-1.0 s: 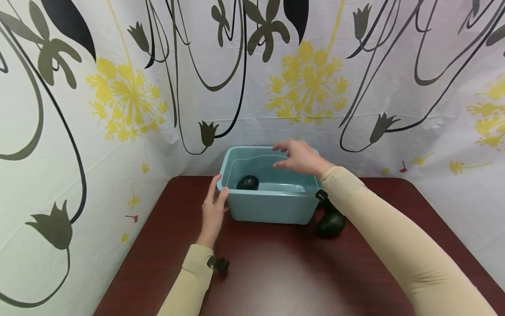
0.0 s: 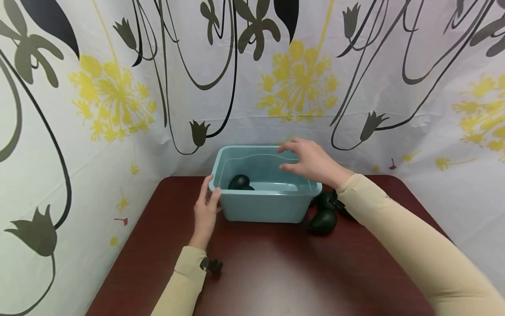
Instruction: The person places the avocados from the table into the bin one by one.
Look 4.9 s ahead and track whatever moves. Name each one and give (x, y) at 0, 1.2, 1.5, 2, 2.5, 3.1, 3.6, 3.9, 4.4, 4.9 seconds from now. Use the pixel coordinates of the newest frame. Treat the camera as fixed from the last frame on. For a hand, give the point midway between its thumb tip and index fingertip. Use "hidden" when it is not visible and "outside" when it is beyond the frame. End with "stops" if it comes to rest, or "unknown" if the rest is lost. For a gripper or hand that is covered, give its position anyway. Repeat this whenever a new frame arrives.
right hand: (283, 161) (325, 178) (333, 188) (333, 201) (329, 215) (328, 222) stops

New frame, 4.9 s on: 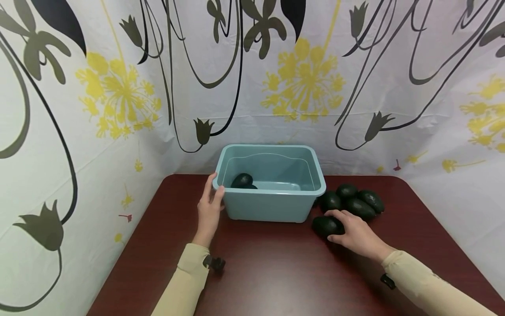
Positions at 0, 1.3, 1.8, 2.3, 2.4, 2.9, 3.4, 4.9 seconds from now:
dark green avocado: (328, 226) (334, 222) (336, 221) (338, 219) (338, 219) (340, 216) (340, 213) (339, 206)
right hand: (331, 225) (335, 222) (336, 221) (338, 218) (338, 218) (340, 216) (341, 213) (341, 205)

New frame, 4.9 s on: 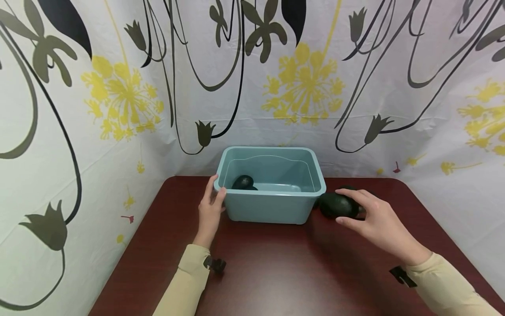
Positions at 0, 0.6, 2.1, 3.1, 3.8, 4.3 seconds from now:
dark green avocado: (339, 206) (337, 202) (314, 167) (306, 145) (290, 138) (278, 145)
right hand: (341, 206) (339, 202) (317, 168) (307, 146) (291, 138) (279, 145)

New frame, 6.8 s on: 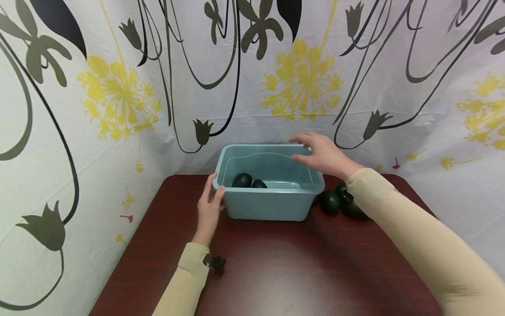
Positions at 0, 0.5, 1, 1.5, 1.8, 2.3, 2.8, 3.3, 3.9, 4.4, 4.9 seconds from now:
right hand: (295, 150) (307, 158) (316, 162) (332, 163) (346, 164) (353, 176) (355, 186) (357, 192) (358, 198) (358, 203) (356, 205)

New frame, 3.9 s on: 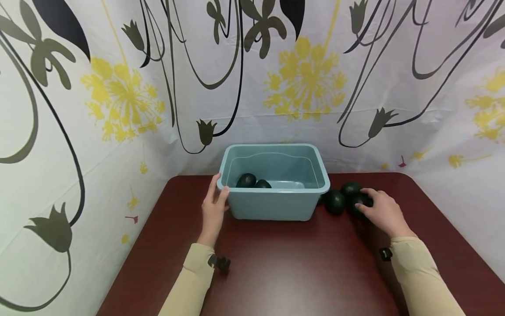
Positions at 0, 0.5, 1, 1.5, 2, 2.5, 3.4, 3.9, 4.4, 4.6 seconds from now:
dark green avocado: (363, 205) (362, 205) (361, 205) (358, 205) (357, 206) (357, 205) (359, 205) (357, 202) (357, 196) (357, 195)

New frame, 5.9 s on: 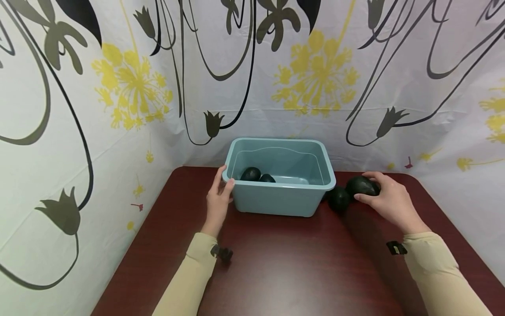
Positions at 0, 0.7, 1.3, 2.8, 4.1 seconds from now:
dark green avocado: (363, 187) (362, 184) (361, 181) (355, 171) (341, 160)
right hand: (363, 185) (363, 180) (361, 178) (354, 169) (339, 157)

